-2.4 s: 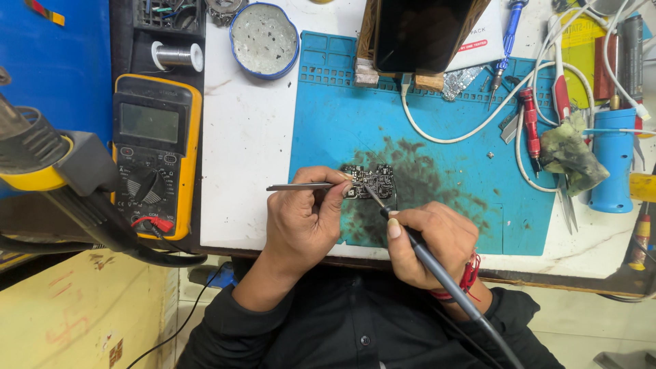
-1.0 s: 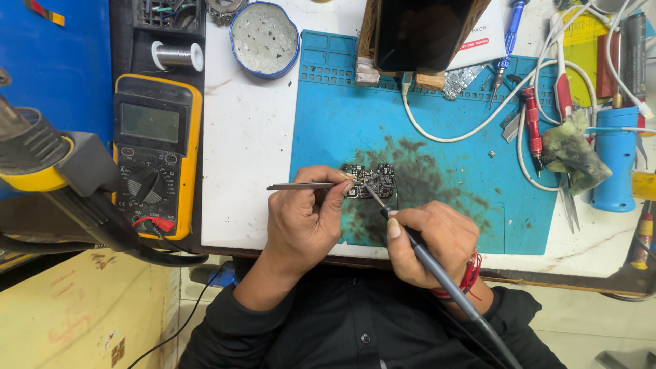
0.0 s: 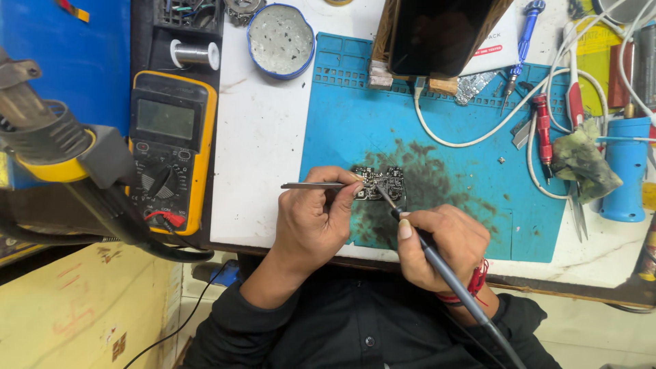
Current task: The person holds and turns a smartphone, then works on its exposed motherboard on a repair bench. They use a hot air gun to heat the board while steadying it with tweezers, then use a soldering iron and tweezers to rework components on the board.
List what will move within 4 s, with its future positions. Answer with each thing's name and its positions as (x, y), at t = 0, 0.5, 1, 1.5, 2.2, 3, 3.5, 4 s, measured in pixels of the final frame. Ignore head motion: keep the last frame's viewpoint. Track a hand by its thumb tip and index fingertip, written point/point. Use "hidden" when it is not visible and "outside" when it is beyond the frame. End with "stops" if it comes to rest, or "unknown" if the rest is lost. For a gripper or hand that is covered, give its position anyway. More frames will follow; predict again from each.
grey soldering iron: (437, 261) (437, 262) (453, 253) (450, 258) (449, 257) (448, 258) (449, 258) (455, 260)
right hand: (407, 219)/(411, 218) (407, 218)/(411, 217) (408, 219)/(424, 206) (400, 215)/(410, 208) stops

